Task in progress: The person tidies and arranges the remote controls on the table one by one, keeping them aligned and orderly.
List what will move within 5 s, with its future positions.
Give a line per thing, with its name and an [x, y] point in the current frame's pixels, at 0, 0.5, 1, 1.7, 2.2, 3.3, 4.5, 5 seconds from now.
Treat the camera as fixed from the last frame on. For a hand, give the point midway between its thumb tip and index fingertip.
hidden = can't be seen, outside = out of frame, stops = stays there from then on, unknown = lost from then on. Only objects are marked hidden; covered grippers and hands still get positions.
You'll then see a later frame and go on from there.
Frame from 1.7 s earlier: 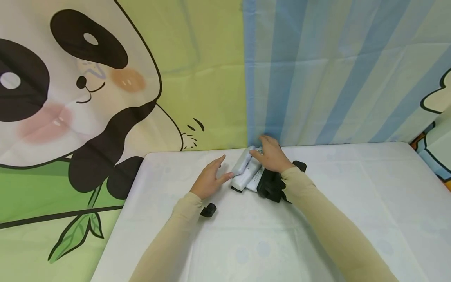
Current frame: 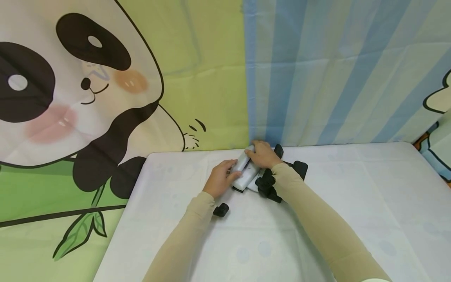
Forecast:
small white remote with pink button panel: [242, 161] [238, 161] [233, 160] [223, 164] [217, 168] [205, 180] [193, 189] [190, 192]
left hand: [238, 167] [232, 167] [226, 170] [215, 176] [211, 180] [196, 194] [182, 204] [179, 206]
right hand: [247, 146] [246, 142] [242, 142] [229, 147] [221, 148] [209, 159] [197, 170] [194, 174]

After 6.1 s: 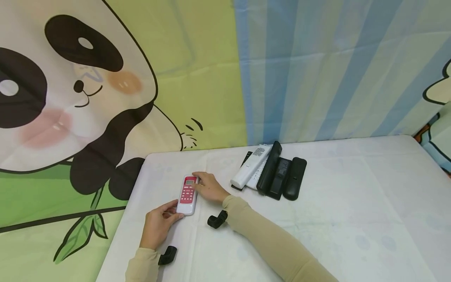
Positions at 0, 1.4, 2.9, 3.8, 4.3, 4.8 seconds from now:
left hand: [178, 209] [181, 194] [234, 175] [238, 180] stops
right hand: [190, 179] [204, 159] [251, 143] [257, 148] stops

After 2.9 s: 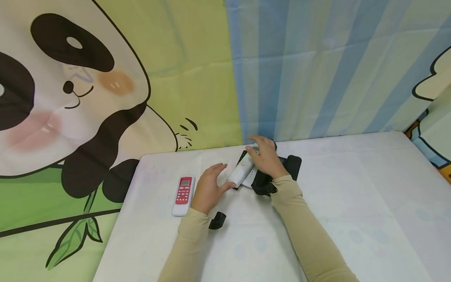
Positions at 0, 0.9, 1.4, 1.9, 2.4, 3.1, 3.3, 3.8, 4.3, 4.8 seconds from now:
long white remote with colored buttons: [246, 166] [245, 166] [245, 166] [245, 166] [245, 164] [245, 161] [245, 162] [244, 162] [240, 163] [232, 167]
left hand: [230, 175] [234, 179] [235, 180] [235, 181] [234, 179] [234, 179] [234, 179] [235, 180] [233, 182] [227, 188]
right hand: [247, 142] [252, 147] [253, 148] [251, 149] [250, 144] [251, 138] [252, 137] [253, 135] [249, 137] [240, 140]

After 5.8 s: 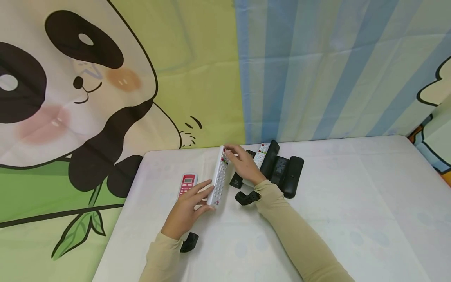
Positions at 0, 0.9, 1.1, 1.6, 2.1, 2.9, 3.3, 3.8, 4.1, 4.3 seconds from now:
long white remote with colored buttons: [219, 176] [210, 186] [209, 188] [205, 190] stops
left hand: [212, 200] [201, 209] [199, 210] [196, 212] [195, 213] [194, 213] [195, 213] [196, 213] [194, 210] [194, 206]
right hand: [224, 148] [212, 157] [209, 158] [205, 162] [203, 164] [203, 168] [202, 169] [202, 169] [204, 168] [206, 166]

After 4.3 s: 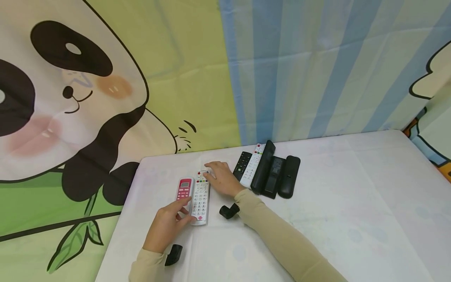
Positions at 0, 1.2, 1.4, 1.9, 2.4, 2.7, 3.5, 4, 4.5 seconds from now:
slim black remote with buttons: [240, 170] [240, 170] [240, 170] [238, 171] [237, 172] [237, 171] [233, 170] [229, 169] [228, 170]
left hand: [191, 210] [219, 181] [224, 179] [230, 181] [232, 184] [232, 184] [226, 182] stops
right hand: [202, 169] [229, 150] [232, 151] [234, 154] [235, 156] [235, 156] [233, 153] [230, 152] [227, 151]

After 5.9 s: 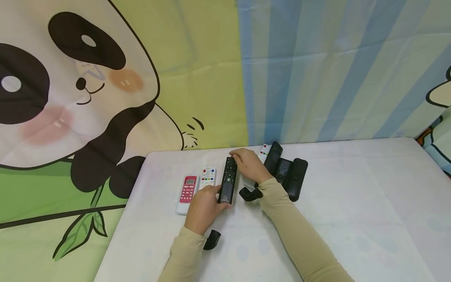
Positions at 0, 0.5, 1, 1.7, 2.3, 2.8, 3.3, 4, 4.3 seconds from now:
slim black remote with buttons: [228, 180] [226, 185] [225, 189] [225, 193] [224, 196] stops
left hand: [225, 198] [223, 202] [223, 207] [222, 211] [222, 213] stops
right hand: [229, 154] [225, 162] [223, 166] [221, 171] stops

